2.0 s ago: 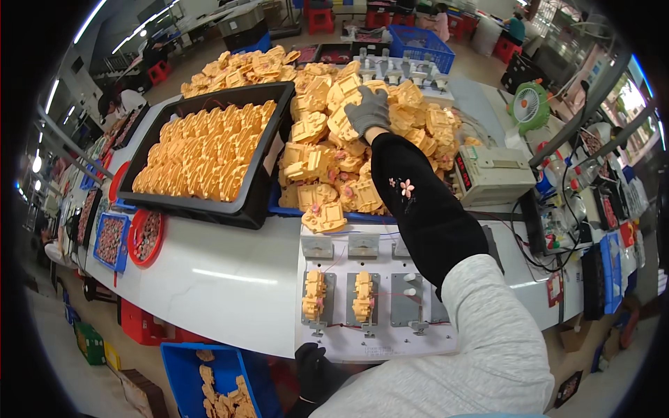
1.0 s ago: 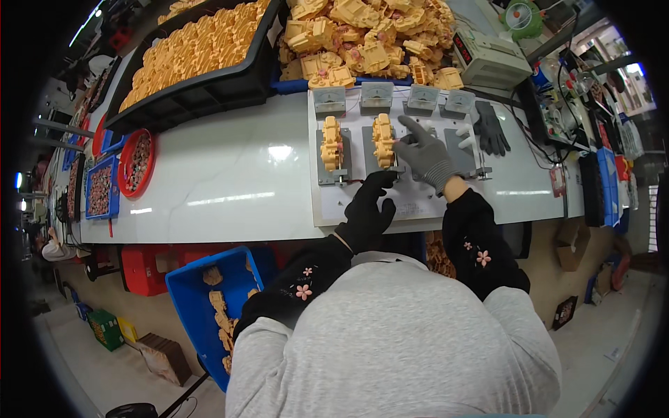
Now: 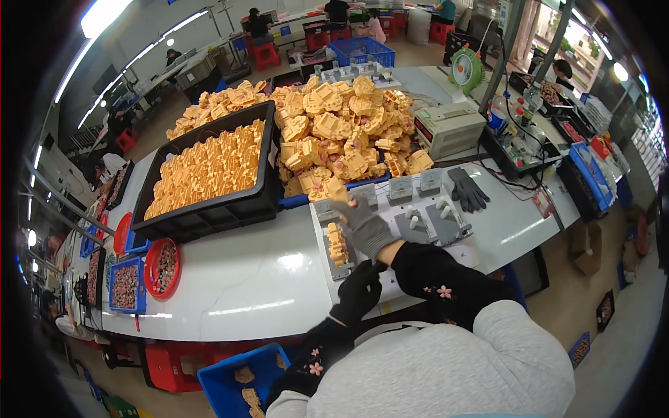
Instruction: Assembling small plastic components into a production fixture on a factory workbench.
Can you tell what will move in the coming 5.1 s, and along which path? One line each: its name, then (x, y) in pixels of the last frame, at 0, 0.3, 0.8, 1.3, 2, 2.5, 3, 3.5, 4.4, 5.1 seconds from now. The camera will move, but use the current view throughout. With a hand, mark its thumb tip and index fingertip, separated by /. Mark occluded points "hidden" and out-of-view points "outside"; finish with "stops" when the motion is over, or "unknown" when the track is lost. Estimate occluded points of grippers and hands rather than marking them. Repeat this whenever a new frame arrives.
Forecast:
yellow plastic gearbox: (340, 195) (338, 211) (325, 188) (329, 211) (315, 197) (331, 199) (355, 147) (300, 86) hidden hidden
yellow plastic gearbox: (337, 245) (337, 245) (337, 245) (337, 245) (337, 245) (329, 230) (352, 175) (296, 105) hidden hidden
left hand: (374, 281)/(379, 266) (359, 291)/(355, 276) (351, 298)/(357, 280) (354, 298)/(350, 281) (350, 300)/(357, 284) (352, 300)/(353, 278) (320, 299)/(314, 278) (311, 321)/(304, 308) (304, 377)/(295, 372) (292, 406)/(285, 398)
right hand: (344, 222)/(335, 203) (335, 251)/(330, 223) (319, 209)/(303, 191) (335, 254)/(322, 230) (328, 233)/(315, 208) (332, 241)/(322, 216) (354, 167)/(356, 138) (298, 99)/(299, 78) (343, 104)/(345, 99) (393, 167)/(392, 153)

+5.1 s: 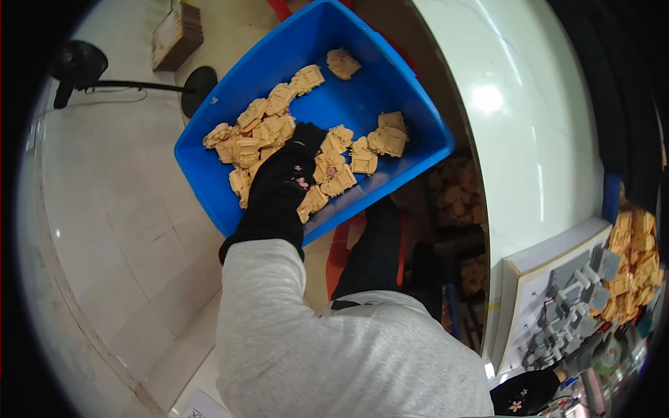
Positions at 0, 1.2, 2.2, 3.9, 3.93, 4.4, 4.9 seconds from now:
yellow plastic gearbox: hidden (504, 327) (559, 377) (545, 372) stops
left hand: (312, 140)/(321, 127) (501, 346)/(524, 327) (558, 376)/(573, 374) (360, 145)/(364, 116) (361, 146)/(366, 119) (318, 127)/(318, 114) (321, 116)/(318, 103)
right hand: (602, 335)/(609, 331) (510, 377)/(520, 387) (527, 364)/(527, 367) (529, 384)/(532, 387) (528, 385)/(532, 388) (531, 365)/(535, 375) (535, 354)/(541, 359)

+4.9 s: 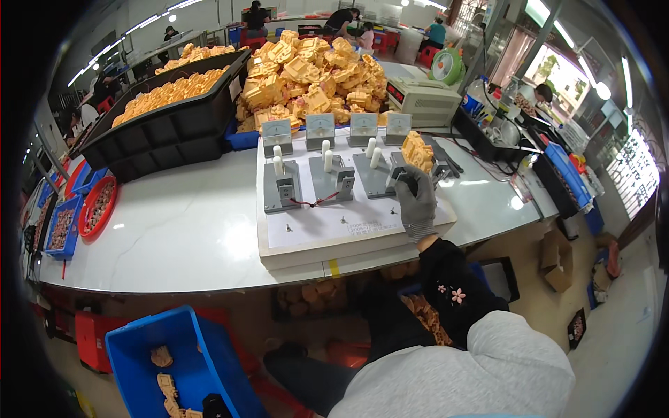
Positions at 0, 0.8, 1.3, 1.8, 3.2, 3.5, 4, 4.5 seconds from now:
yellow plastic gearbox: hidden (135, 354) (369, 137) (380, 146) stops
left hand: (200, 392)/(191, 389) (142, 358)/(128, 347) (363, 123)/(357, 109) (385, 155)/(381, 142) (429, 176)/(425, 170) (447, 180)/(446, 146) (445, 176)/(431, 158) (447, 178)/(430, 157)
right hand: (400, 183)/(405, 170) (394, 191)/(393, 176) (389, 196)/(389, 182) (391, 199)/(391, 182) (438, 180)/(441, 174) (431, 179)/(434, 174) (426, 180)/(433, 180) (433, 181)/(433, 175)

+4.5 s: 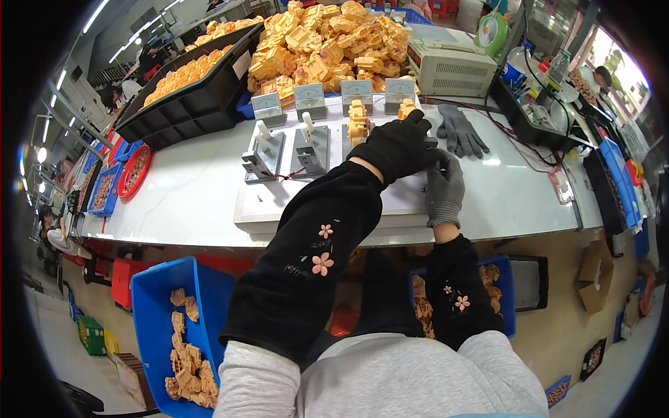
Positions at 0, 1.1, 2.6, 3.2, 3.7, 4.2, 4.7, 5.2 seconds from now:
yellow plastic gearbox: hidden hidden (165, 307) (270, 280) (268, 140) (313, 102) (299, 118) (301, 120)
left hand: (441, 157)/(426, 130) (366, 160)/(360, 112) (171, 318)/(164, 304) (248, 268)/(257, 242) (248, 141)/(249, 123) (321, 119)/(313, 93) (306, 125)/(299, 107) (308, 127)/(310, 113)
right hand: (433, 159)/(434, 152) (388, 172)/(391, 164) (310, 235)/(296, 219) (279, 266)/(271, 232) (307, 185)/(312, 155) (308, 196)/(308, 163) stops

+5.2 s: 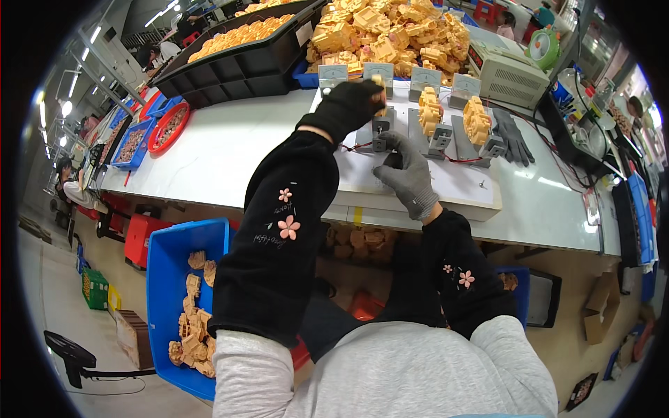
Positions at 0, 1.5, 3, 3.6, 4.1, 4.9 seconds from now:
yellow plastic gearbox: hidden hidden (302, 81) (329, 103) stops
left hand: (383, 104)/(386, 91) (220, 272)/(212, 266) (304, 81)/(296, 65) (303, 85)/(310, 86) (276, 166)/(273, 158) (460, 202)/(465, 190)
right hand: (377, 171)/(381, 138) (403, 161)/(401, 158) (320, 162)/(319, 136) (318, 158)/(322, 130) (355, 211)/(347, 198) (503, 187)/(506, 175)

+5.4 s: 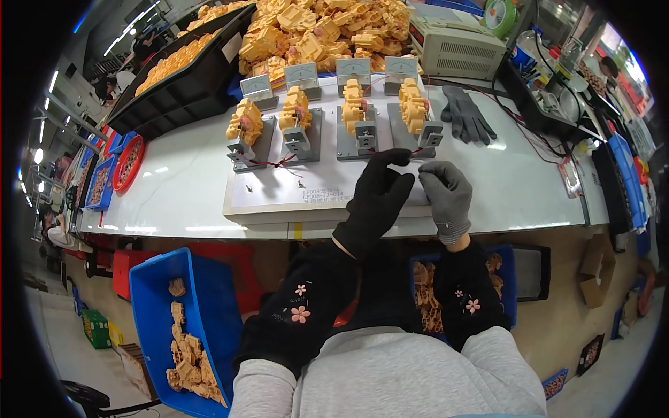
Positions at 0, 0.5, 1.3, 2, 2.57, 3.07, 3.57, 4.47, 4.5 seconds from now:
left hand: (408, 181)/(405, 155) (417, 157)/(417, 149) (443, 152)/(427, 101) (435, 154)/(424, 100) (436, 150)/(425, 99) stops

